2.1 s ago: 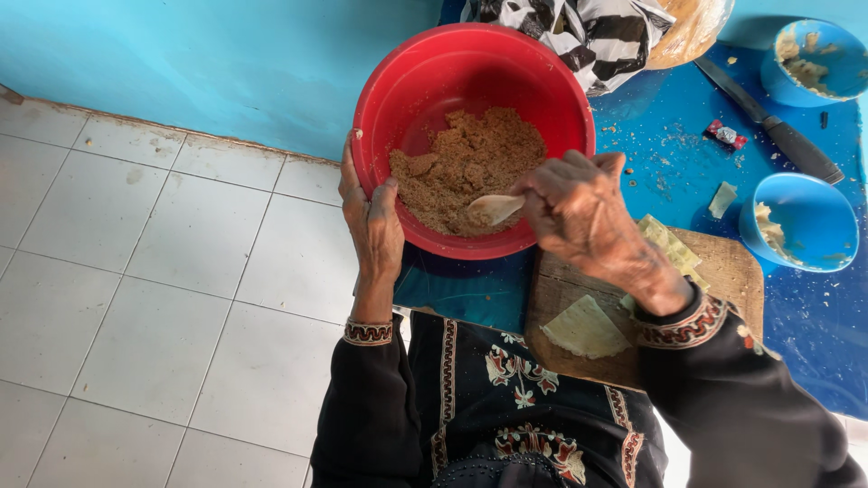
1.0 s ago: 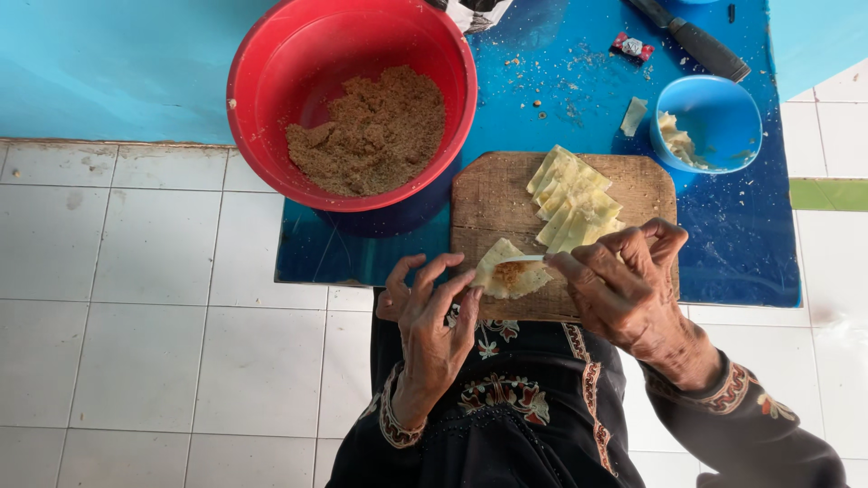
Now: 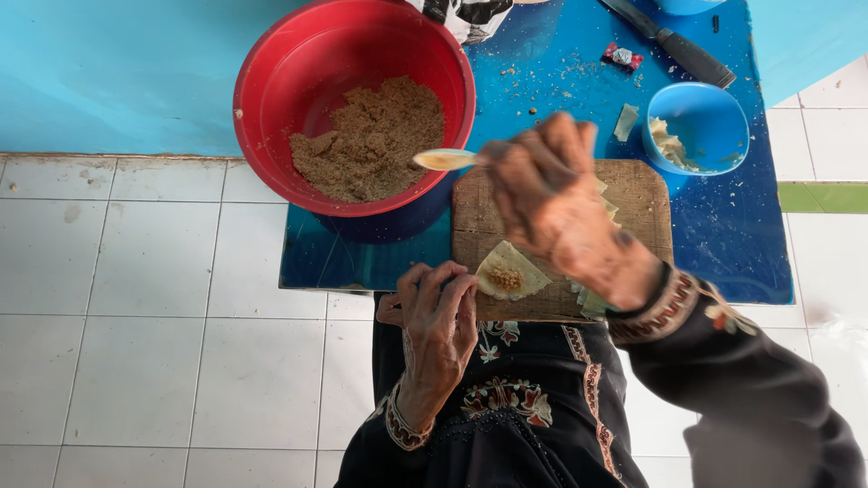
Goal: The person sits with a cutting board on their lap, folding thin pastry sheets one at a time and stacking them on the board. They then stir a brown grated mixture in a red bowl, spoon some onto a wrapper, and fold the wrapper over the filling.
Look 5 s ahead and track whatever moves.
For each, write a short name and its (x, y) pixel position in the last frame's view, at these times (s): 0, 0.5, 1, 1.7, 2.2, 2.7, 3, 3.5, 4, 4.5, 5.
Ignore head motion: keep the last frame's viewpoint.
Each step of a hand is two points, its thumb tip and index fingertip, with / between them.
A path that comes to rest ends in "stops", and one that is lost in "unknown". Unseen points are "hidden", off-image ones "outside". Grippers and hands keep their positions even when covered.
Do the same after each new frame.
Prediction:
small white plastic spoon: (454, 160) (411, 180) stops
thin pale yellow pastry wrapper: (509, 274) (508, 275) (506, 277) (509, 276) (505, 272) (504, 272) (500, 271) (500, 269) (496, 260) stops
left hand: (474, 289)/(472, 277) (473, 295)/(475, 279) (476, 307)/(483, 287) (488, 294)/(488, 281) (495, 309)/(495, 289) (490, 306)/(491, 287) (484, 303)/(488, 285) (485, 291)/(488, 276) (489, 284)/(490, 269) (484, 289)/(489, 267) (485, 281)/(490, 264)
right hand: (490, 190)/(480, 155) (552, 291)/(550, 266) (543, 289)/(542, 273) (541, 287)/(542, 267) (516, 296)/(511, 270) (521, 295)/(510, 275) (516, 296)/(505, 273) (503, 308)/(504, 276) (508, 285)/(505, 268) (514, 283)/(509, 266) (517, 281)/(505, 263)

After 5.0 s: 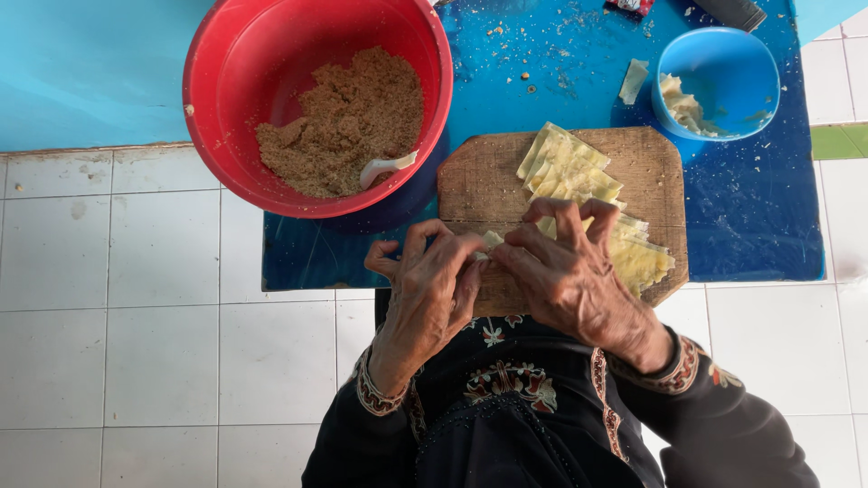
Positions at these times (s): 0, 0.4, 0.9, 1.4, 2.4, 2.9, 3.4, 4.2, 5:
thin pale yellow pastry wrapper: (490, 245) (490, 242) (490, 239) (501, 240) (512, 365) hidden hidden hidden hidden
thin pale yellow pastry wrapper: (642, 263) (642, 263) (642, 263) (642, 263) (642, 263) (642, 263) (640, 272) (622, 226) (507, 253)
left hand: (478, 270)/(483, 253) (480, 269)/(483, 245) (478, 260)/(484, 234) (494, 264)/(488, 228) (503, 364)/(506, 339) (521, 271)/(524, 257) (582, 346)/(589, 301) (561, 320)/(544, 278) (485, 275)/(475, 268)
right hand: (514, 268)/(499, 250) (507, 264)/(499, 249) (508, 258)/(500, 233) (553, 249)/(532, 221) (604, 429)/(601, 413) (595, 370)/(595, 356) (612, 323)/(615, 289) (615, 211)/(619, 193) (387, 177)/(367, 147)

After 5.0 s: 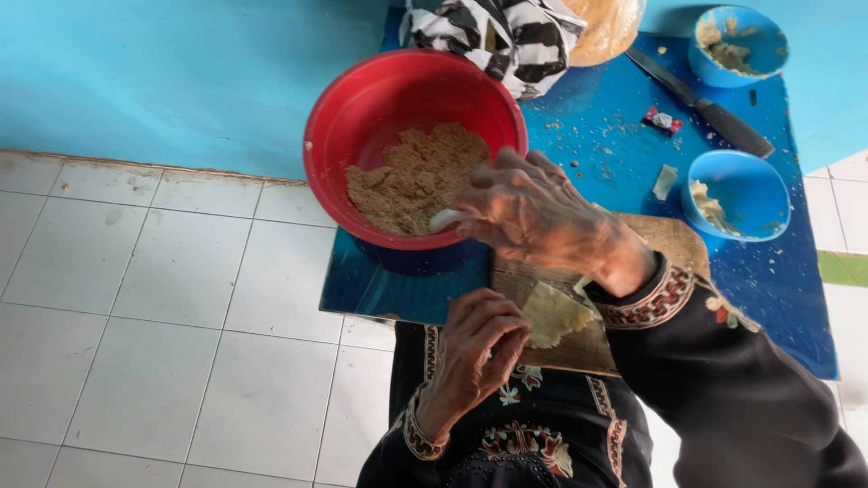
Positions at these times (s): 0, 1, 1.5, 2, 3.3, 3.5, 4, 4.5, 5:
small white plastic spoon: (449, 218) (489, 191) (571, 306) (561, 314) (459, 210) stops
left hand: (529, 332)/(522, 324) (532, 348)/(518, 319) (515, 335)/(513, 318) (516, 329)/(512, 321) (532, 337)/(528, 318) (526, 334)/(530, 319) (538, 343)/(542, 329) (534, 339)/(534, 325) (537, 341)/(542, 320)
right hand: (467, 232)/(457, 206) (522, 198)/(508, 164) (616, 305)/(610, 293) (626, 334)/(608, 312) (590, 328)/(587, 302) (584, 330)/(584, 310) (561, 336)/(564, 322) (556, 361)/(559, 325) (561, 344)/(556, 315)

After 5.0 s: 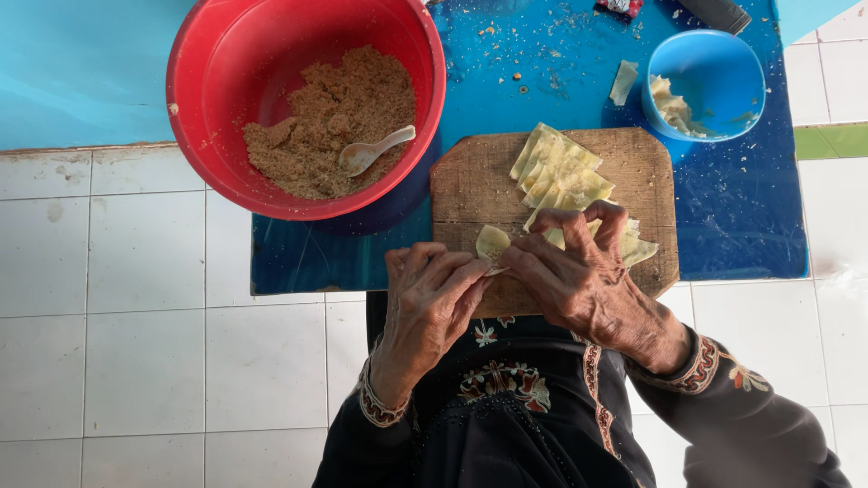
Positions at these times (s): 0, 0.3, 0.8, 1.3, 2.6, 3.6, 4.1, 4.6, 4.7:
thin pale yellow pastry wrapper: (492, 252) (490, 249) (495, 250) (493, 247) (486, 242) (485, 233) (496, 231) (491, 209) (491, 207)
left hand: (489, 283)/(489, 261) (487, 274)/(484, 258) (493, 271)/(487, 255) (491, 269)/(488, 251) (489, 271)/(487, 252) (476, 256)/(478, 233) (484, 263)/(482, 228) (493, 238)/(475, 192) (481, 226)/(481, 187)
right hand: (515, 282)/(506, 253) (515, 269)/(499, 246) (509, 255)/(500, 233) (515, 267)/(499, 248) (504, 264)/(497, 247) (501, 252)/(494, 229) (528, 253)/(503, 206) (595, 299)/(580, 270) (607, 300)/(594, 275)

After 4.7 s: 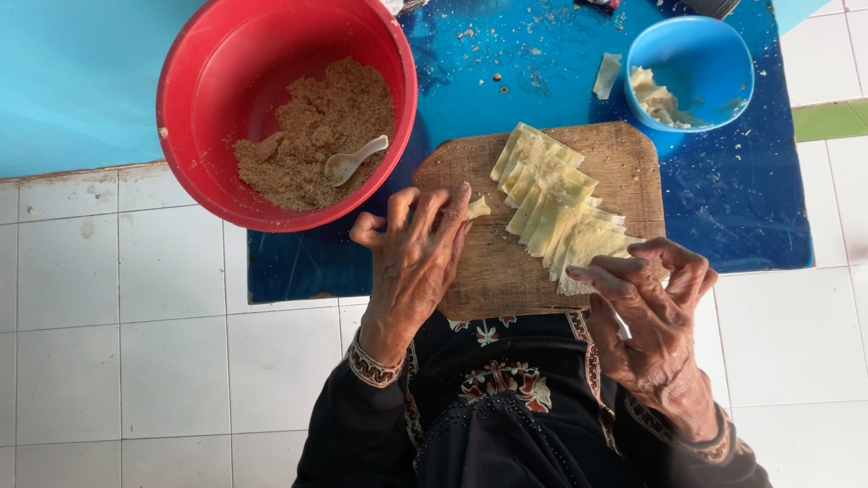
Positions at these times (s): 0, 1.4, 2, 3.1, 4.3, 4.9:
thin pale yellow pastry wrapper: (476, 209) (525, 319) (522, 354) (502, 363) stops
left hand: (469, 228)/(464, 190) (531, 347)/(502, 305) (533, 374)/(497, 342) (503, 373)/(488, 352) (500, 379)/(493, 351) (507, 375)/(498, 344)
right hand: (595, 298)/(578, 273) (543, 331)/(533, 303) (549, 363)/(538, 342) (512, 382)/(516, 351) (540, 367)/(517, 342) (511, 382)/(523, 357)

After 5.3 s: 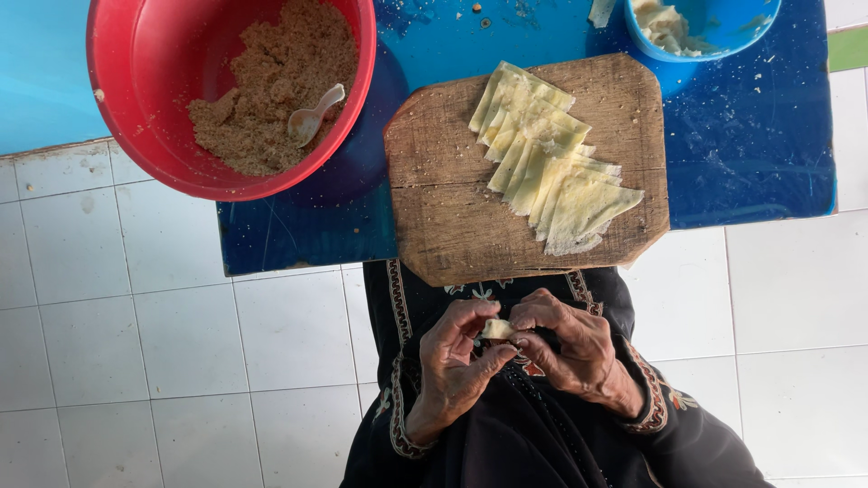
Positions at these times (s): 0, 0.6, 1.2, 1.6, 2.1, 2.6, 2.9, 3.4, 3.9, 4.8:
thin pale yellow pastry wrapper: (498, 329) (505, 326) (490, 300) (459, 218) (463, 217) (473, 211) stops
left hand: (508, 351)/(496, 317) (510, 346)/(493, 306) (491, 312)/(476, 289) (455, 237)/(448, 215) (462, 238)/(459, 221) (469, 241)/(466, 223) (467, 246)/(466, 228) (465, 245)/(462, 218) (463, 241)/(462, 218) (461, 239)/(460, 212)
right hand: (515, 341)/(521, 318) (528, 329)/(509, 318) (503, 318)/(509, 285) (488, 232)/(476, 213) (482, 217)/(484, 203) (482, 191)/(482, 174) (498, 239)/(481, 211) (500, 235)/(476, 214) (485, 242)/(476, 218) (489, 234)/(482, 211)

